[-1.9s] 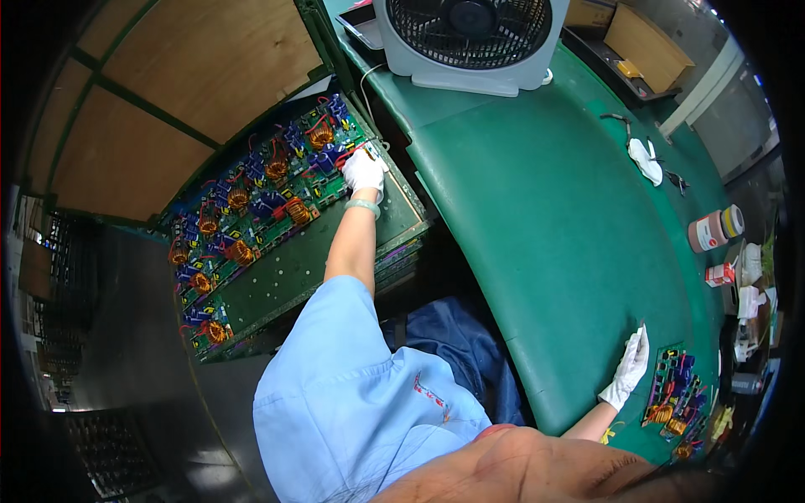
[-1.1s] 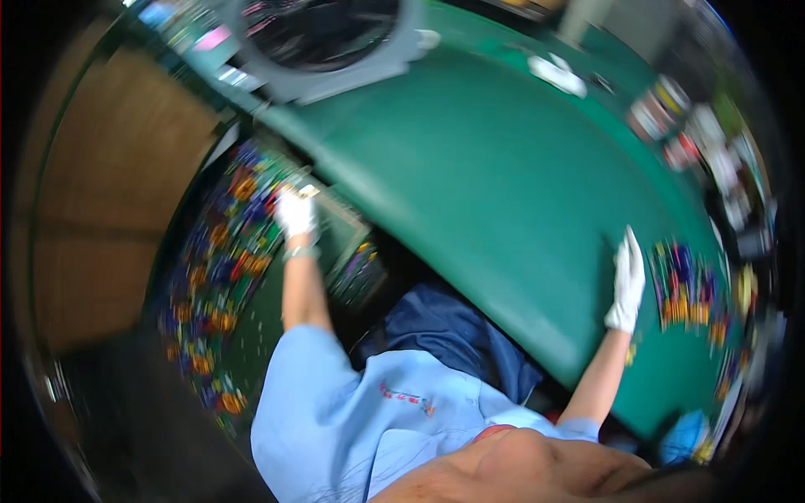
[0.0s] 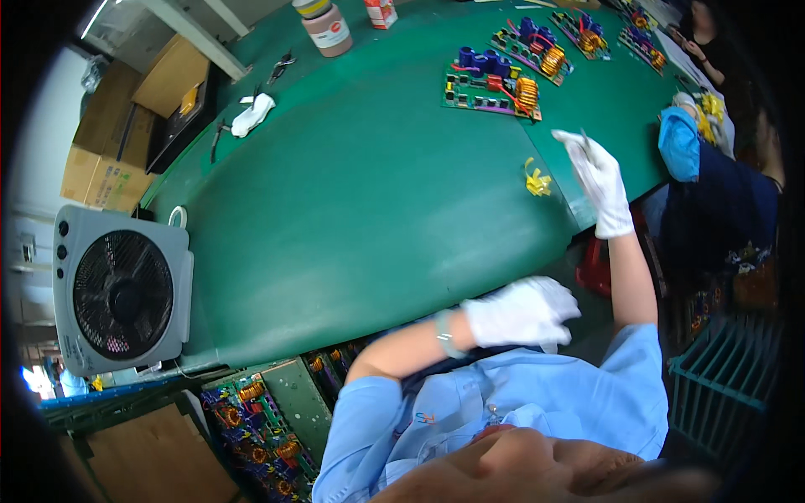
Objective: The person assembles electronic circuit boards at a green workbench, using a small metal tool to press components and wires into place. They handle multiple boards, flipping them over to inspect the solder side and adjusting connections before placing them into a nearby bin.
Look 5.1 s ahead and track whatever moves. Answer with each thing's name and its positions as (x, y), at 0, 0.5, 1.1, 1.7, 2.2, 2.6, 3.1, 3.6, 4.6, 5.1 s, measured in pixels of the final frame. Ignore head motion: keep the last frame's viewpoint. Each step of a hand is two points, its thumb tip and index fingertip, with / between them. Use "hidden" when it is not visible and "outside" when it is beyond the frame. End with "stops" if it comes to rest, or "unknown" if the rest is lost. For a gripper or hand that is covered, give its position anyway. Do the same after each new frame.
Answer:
green circuit board with copper coil, blue capacitors and red wires: (493, 87) (493, 87) (493, 87) (493, 87) (497, 89) (388, 192) (368, 233) (361, 219) (368, 218) (378, 221)
small flat metal blade tool: (585, 141) hidden hidden hidden (538, 97) (513, 111) (474, 134) (423, 166) (427, 152) (437, 132)
left hand: (561, 338)/(573, 313) (334, 342)/(350, 343) (380, 334)/(386, 325) (363, 212)/(370, 212) (334, 170)/(355, 180) (346, 181)/(352, 171) (348, 207)/(345, 210) (345, 209)/(350, 201) (343, 244)/(351, 227) (356, 236)/(333, 203)
right hand: (566, 148)/(559, 135) (539, 279)/(539, 275) (564, 258)/(567, 249) (576, 211)/(572, 196) (539, 102)/(526, 89) (383, 183)/(378, 163) (408, 196)/(387, 183) (409, 190)/(406, 190) (427, 179)/(417, 188) (419, 155)/(410, 156)

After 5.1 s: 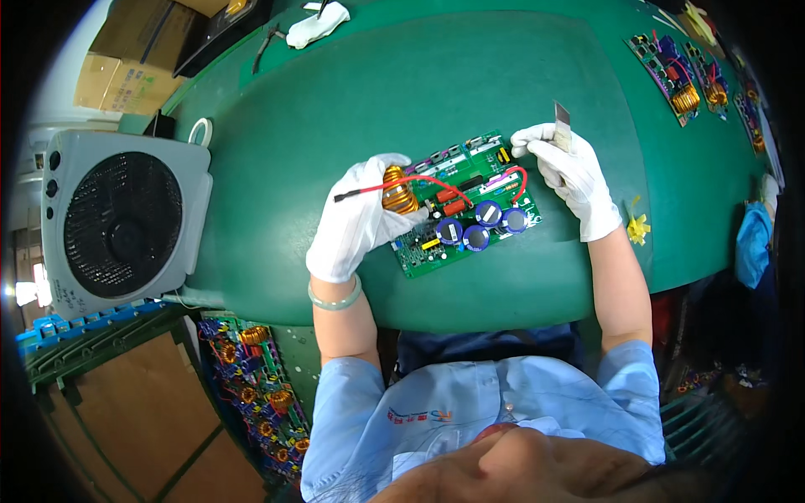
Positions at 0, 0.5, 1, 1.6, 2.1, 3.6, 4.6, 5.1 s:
green circuit board with copper coil, blue capacitors and red wires: (458, 205) (489, 223) (495, 252) (508, 271) (509, 264) (496, 263) (448, 239) (456, 241)
small flat metal blade tool: (562, 124) (526, 127) (525, 161) (491, 185) (519, 183) (530, 176) (521, 169) (522, 180)
left hand: (424, 214)/(406, 165) (450, 229)/(441, 172) (472, 246)/(456, 191) (487, 255)/(463, 194) (485, 247)/(460, 194) (451, 235)/(450, 190) (419, 197)/(419, 173) (424, 203)/(426, 173)
right hand: (533, 143)/(518, 137) (499, 140)/(496, 134) (509, 187)/(515, 188) (494, 209)/(505, 195) (526, 211)/(539, 197) (537, 206)/(547, 186) (521, 209)/(529, 201) (531, 223)/(528, 204)

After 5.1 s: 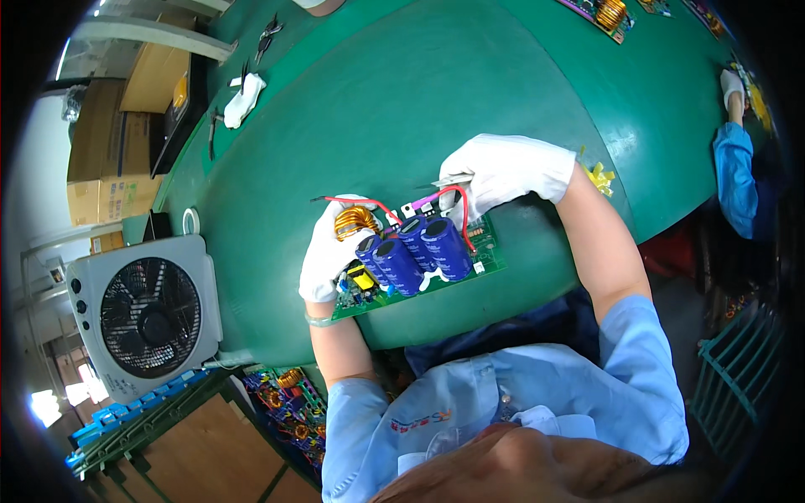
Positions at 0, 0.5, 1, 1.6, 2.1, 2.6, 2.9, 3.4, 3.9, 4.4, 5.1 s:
green circuit board with copper coil, blue capacitors and red wires: (409, 258) (427, 201) (418, 206) (421, 206) (424, 205) (402, 214) stops
small flat metal blade tool: (447, 182) (469, 121) (468, 94) (468, 120) (494, 108) (508, 167) (509, 160) (507, 162) (508, 163) (503, 167) (503, 167)
left hand: (373, 232)/(368, 204) (399, 215)/(359, 177) (394, 207)/(372, 184) (390, 192)/(368, 183) (394, 191)/(378, 189) (341, 196)/(358, 186) (329, 195)/(347, 194) (341, 206)/(351, 202) (344, 207)/(356, 202) (346, 210)/(362, 201) (349, 212)/(363, 200)
right hand: (467, 221)/(464, 202) (462, 153)/(460, 146) (446, 116)/(443, 123) (451, 144)/(450, 155) (473, 131)/(470, 133) (507, 204)/(494, 176) (505, 204)/(488, 172) (505, 209)/(493, 176) (507, 209)/(494, 176) (501, 211)/(486, 180) (500, 213)/(487, 181)

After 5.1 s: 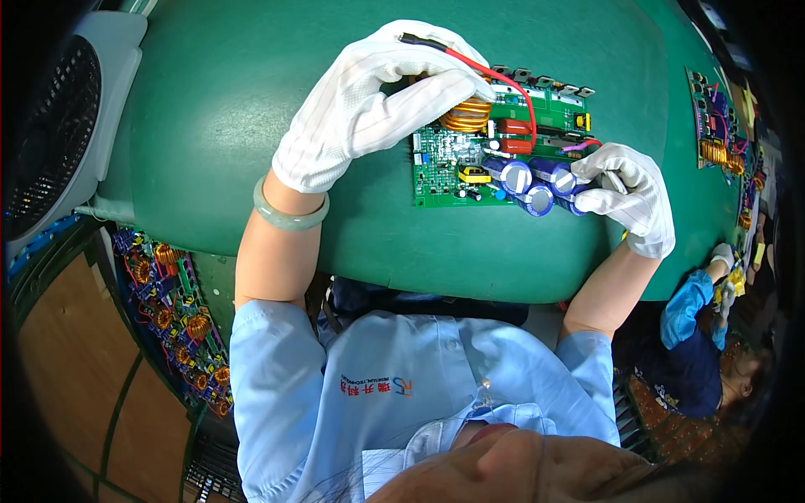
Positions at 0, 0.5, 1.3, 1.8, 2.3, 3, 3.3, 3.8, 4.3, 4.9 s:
green circuit board with copper coil, blue capacitors and red wires: (502, 138) (502, 136) (503, 140) (503, 136) (505, 135) (499, 134) (508, 140) (502, 112) (486, 98) (479, 95)
small flat metal blade tool: (611, 182) (610, 183) (601, 198) (593, 199) (594, 198) (598, 199) (596, 199) (626, 88) (611, 76) (603, 72)
left hand: (452, 87)/(474, 88) (429, 43)/(456, 56) (426, 50)/(450, 31) outside (187, 25)/(205, 5) (442, 111)/(463, 90) (463, 129)/(505, 95) (450, 123)/(455, 104) (412, 102)/(419, 88) (396, 90)/(407, 78)
right hand: (577, 213)/(582, 175) (578, 213)/(580, 175) (578, 230)/(586, 184) (571, 221)/(583, 181) (572, 222)/(586, 183) (573, 224)/(588, 183) (568, 223)/(580, 179) (608, 92)/(587, 88) (601, 96)/(584, 95) (588, 92)/(568, 81)

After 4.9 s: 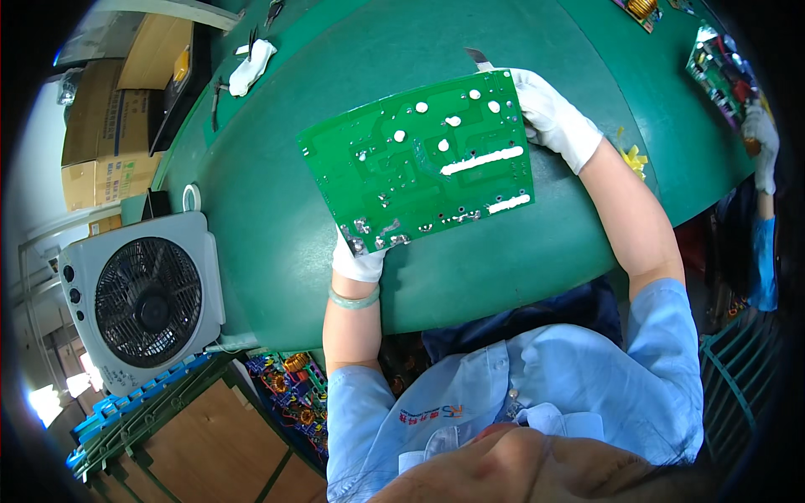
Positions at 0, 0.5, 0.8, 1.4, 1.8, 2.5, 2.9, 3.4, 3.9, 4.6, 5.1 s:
green circuit board with copper coil, blue capacitors and red wires: (421, 157) (390, 161) (389, 160) (391, 160) (392, 159) (391, 157) (390, 154) (393, 147) (397, 146) (400, 134) (411, 134)
small flat metal blade tool: (481, 59) (466, 194) (466, 194) (462, 221) (462, 195) (459, 188) (458, 193) (458, 180) (459, 171) (433, 151) (406, 177)
left hand: (374, 191)/(378, 176) (348, 188)/(351, 174) (345, 186)/(350, 172) (343, 188)/(349, 173) (342, 185)/(351, 169) (337, 182)/(347, 165) (333, 181)/(345, 164) (330, 175)/(349, 159) (332, 174)/(350, 158) (349, 159)/(370, 142) (351, 165)/(383, 144)
right hand: (481, 88)/(471, 90) (492, 187)/(460, 167) (488, 189)/(468, 175) (488, 208)/(469, 194) (482, 190)/(469, 174) (484, 189)/(469, 173) (483, 193)/(467, 180) (470, 181)/(457, 170) (464, 176)/(459, 163) (448, 150)/(437, 138) (416, 178)/(410, 173)

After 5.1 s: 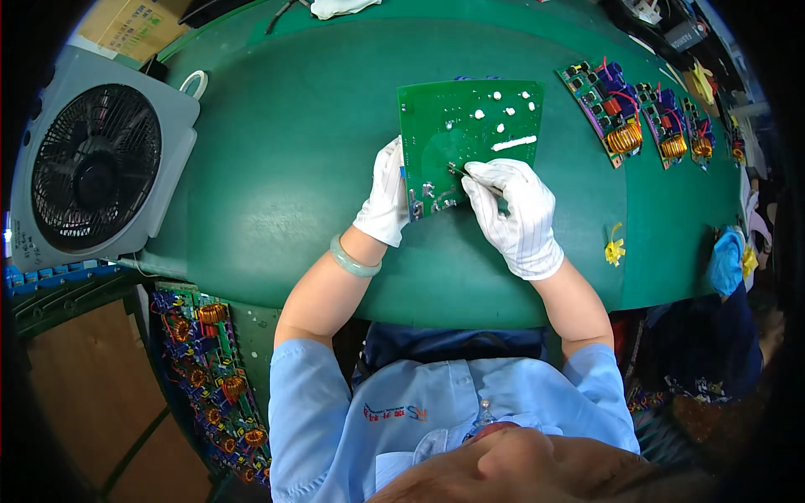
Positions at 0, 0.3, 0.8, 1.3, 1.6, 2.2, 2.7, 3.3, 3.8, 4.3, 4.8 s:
green circuit board with copper coil, blue capacitors and red wires: (468, 143) (467, 143) (462, 145) (464, 152) (464, 147) (443, 140) (440, 141) (441, 153) stops
small flat metal blade tool: (468, 175) (468, 175) (460, 179) (459, 189) (460, 188) (570, 151) (567, 149) (540, 147) (525, 149) stops
left hand: (400, 138)/(436, 137) (410, 130)/(436, 136) (405, 139)/(424, 146) (406, 141)/(425, 145) (409, 140)/(429, 142) (396, 131)/(421, 127) (398, 131)/(422, 125) (393, 137)/(415, 132) (389, 143)/(412, 137) (383, 146)/(408, 139) (382, 143)/(407, 135)
right hand: (472, 180)/(477, 173) (470, 180)/(476, 169) (473, 188)/(478, 176) (473, 195)/(475, 186) (481, 191)/(481, 183) (561, 158)/(573, 143) (554, 160)/(568, 146) (543, 156)/(551, 138) (536, 159)/(542, 153) (537, 156)/(541, 151) (536, 152)/(542, 147)

